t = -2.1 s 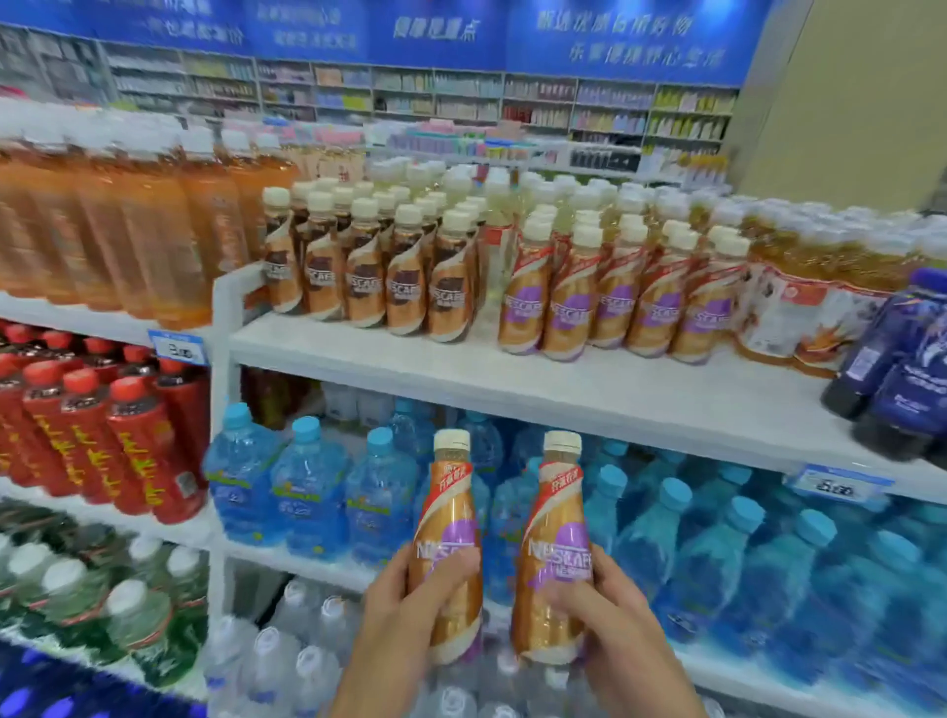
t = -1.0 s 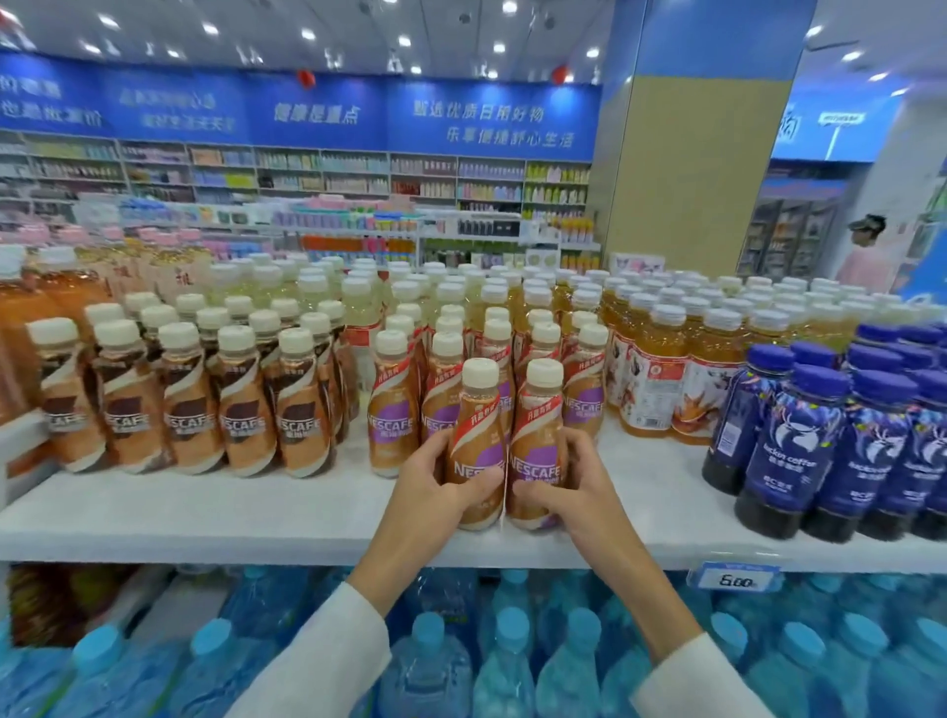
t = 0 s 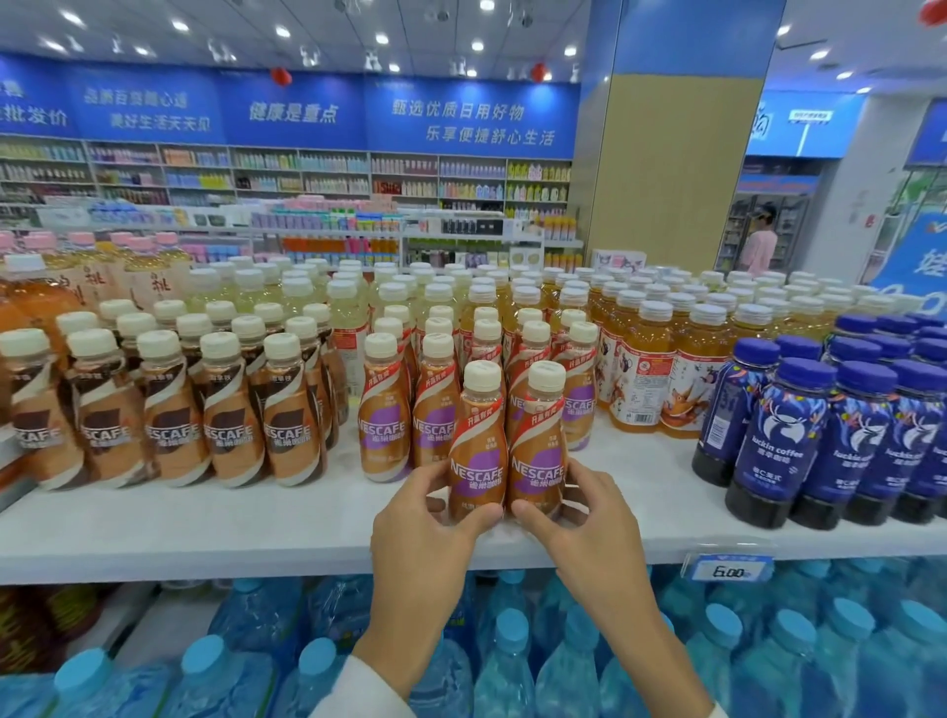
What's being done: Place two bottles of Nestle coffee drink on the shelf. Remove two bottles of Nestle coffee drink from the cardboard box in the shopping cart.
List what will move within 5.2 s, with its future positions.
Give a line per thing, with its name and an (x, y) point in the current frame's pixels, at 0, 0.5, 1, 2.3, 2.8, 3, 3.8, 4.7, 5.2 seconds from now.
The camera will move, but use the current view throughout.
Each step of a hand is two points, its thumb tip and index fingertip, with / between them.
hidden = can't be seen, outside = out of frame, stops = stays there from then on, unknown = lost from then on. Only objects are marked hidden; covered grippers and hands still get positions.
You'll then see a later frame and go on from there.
purple-label Nescafe coffee bottle: (478, 444) (490, 413) (490, 405) stops
purple-label Nescafe coffee bottle: (539, 443) (539, 412) (538, 405) (536, 415) stops
left hand: (506, 498)/(462, 455) (508, 457)/(469, 443) (503, 450)/(470, 448) (416, 603)/(400, 562) outside unknown
right hand: (515, 499)/(547, 453) (521, 460)/(546, 419) (519, 455)/(549, 413) (529, 570)/(525, 535) outside outside unknown

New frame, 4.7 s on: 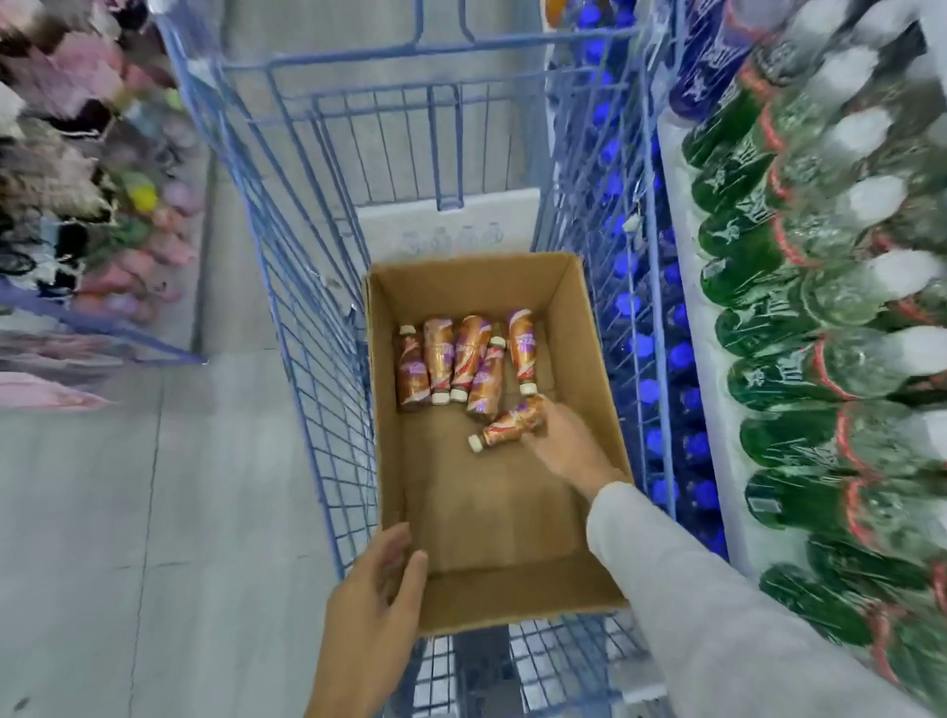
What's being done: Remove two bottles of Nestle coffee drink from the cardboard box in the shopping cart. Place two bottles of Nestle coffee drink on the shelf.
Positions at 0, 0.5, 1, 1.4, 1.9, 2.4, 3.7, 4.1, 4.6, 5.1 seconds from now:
purple-label Nescafe coffee bottle: (511, 425) (500, 435) (525, 483) (557, 510) (598, 504) (684, 654) hidden hidden hidden hidden
purple-label Nescafe coffee bottle: (487, 380) (487, 380) (487, 380) (489, 371) (492, 427) (497, 671) hidden hidden hidden hidden
left hand: (427, 552)/(421, 523) (429, 496)/(425, 474) (481, 402)/(471, 397) (505, 398)/(466, 382) (517, 462)/(488, 450) outside/(497, 680) unknown
right hand: (526, 438)/(526, 421) (519, 451)/(520, 420) (496, 505)/(517, 487) (522, 525)/(545, 506) (560, 531)/(580, 503) outside/(647, 643) unknown

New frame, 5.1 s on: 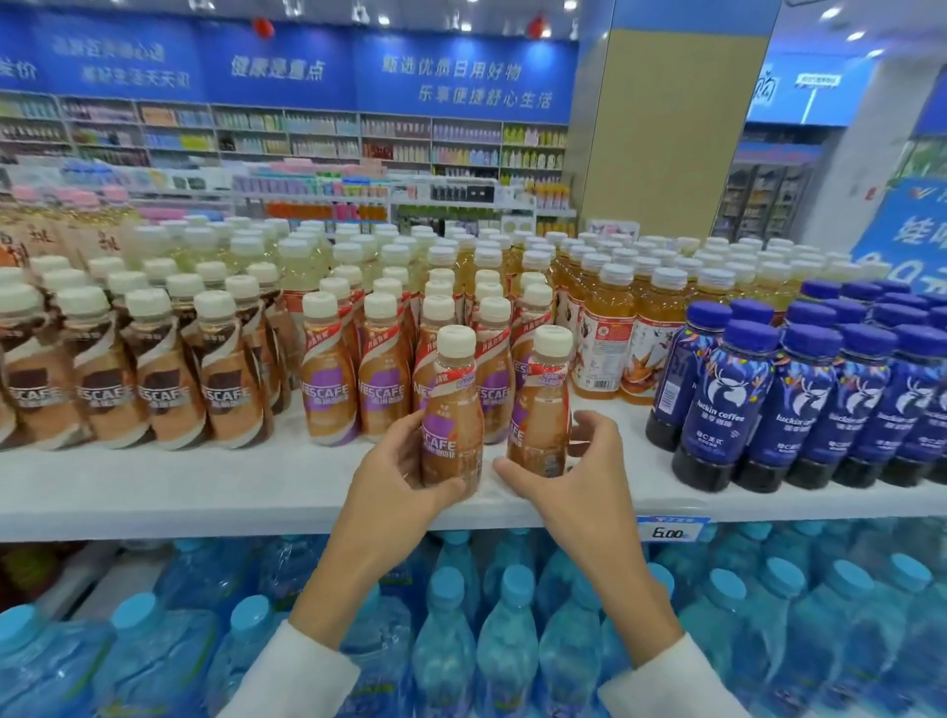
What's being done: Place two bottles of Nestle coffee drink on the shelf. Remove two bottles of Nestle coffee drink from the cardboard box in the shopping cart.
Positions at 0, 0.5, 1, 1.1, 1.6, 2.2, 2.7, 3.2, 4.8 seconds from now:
purple-label Nescafe coffee bottle: (540, 406) (533, 408) (547, 382) (543, 376) (542, 371) (543, 370) (543, 371) (543, 373) hidden
purple-label Nescafe coffee bottle: (451, 412) (447, 412) (445, 412) (445, 412) (444, 412) (309, 401) (309, 398) (306, 398) hidden
left hand: (475, 486)/(441, 417) (489, 472)/(426, 426) (477, 472)/(426, 428) (477, 473)/(426, 429) (473, 473)/(424, 427) (344, 457)/(302, 416) stops
right hand: (496, 461)/(566, 411) (499, 470)/(556, 410) (521, 434)/(557, 400) (521, 428)/(554, 393) (521, 419)/(553, 380) stops

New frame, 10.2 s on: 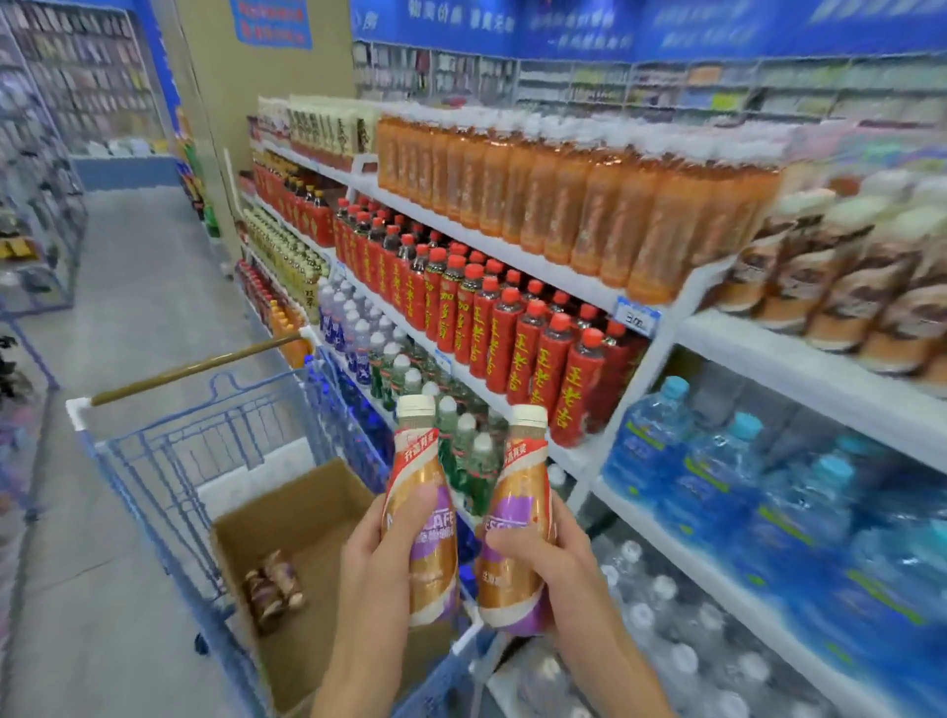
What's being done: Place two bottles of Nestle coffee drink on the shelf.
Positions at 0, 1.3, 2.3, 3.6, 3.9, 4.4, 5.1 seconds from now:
purple-label Nescafe coffee bottle: (420, 512) outside outside outside outside outside outside
purple-label Nescafe coffee bottle: (518, 521) outside outside outside outside outside outside
left hand: (446, 492)/(457, 480) outside outside outside outside outside outside
right hand: (493, 550)/(508, 491) outside outside outside outside outside outside

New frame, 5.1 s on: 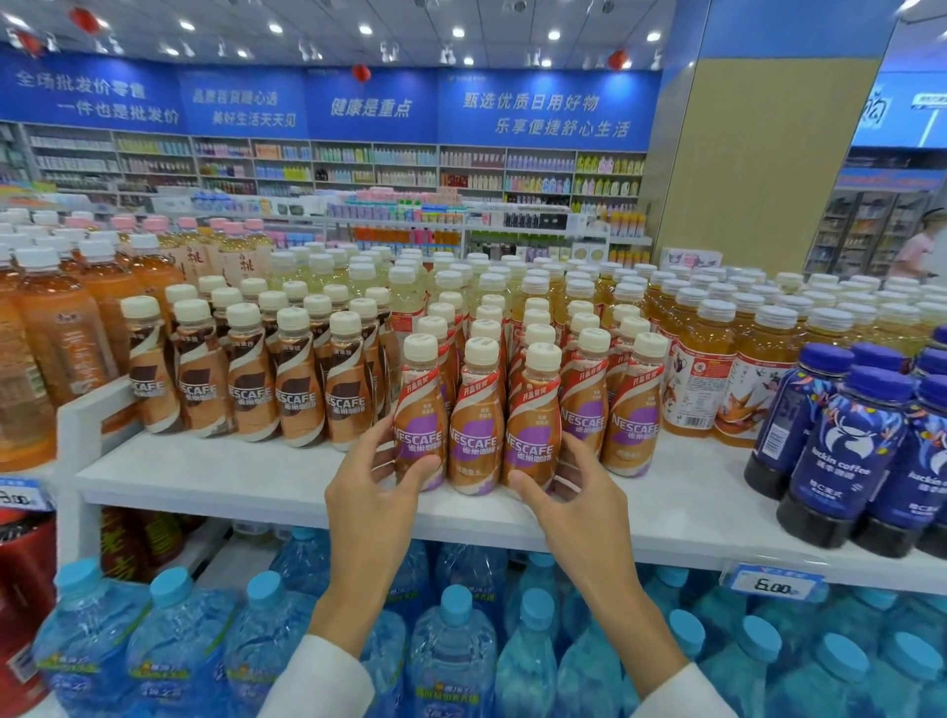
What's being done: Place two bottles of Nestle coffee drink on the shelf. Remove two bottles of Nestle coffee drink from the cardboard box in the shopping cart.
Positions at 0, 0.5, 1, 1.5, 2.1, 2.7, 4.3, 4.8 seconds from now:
left hand: (436, 456)/(396, 412) (439, 464)/(394, 418) (346, 584)/(327, 544) outside unknown
right hand: (513, 472)/(549, 429) (507, 473)/(544, 434) (471, 584)/(494, 522) outside outside outside unknown

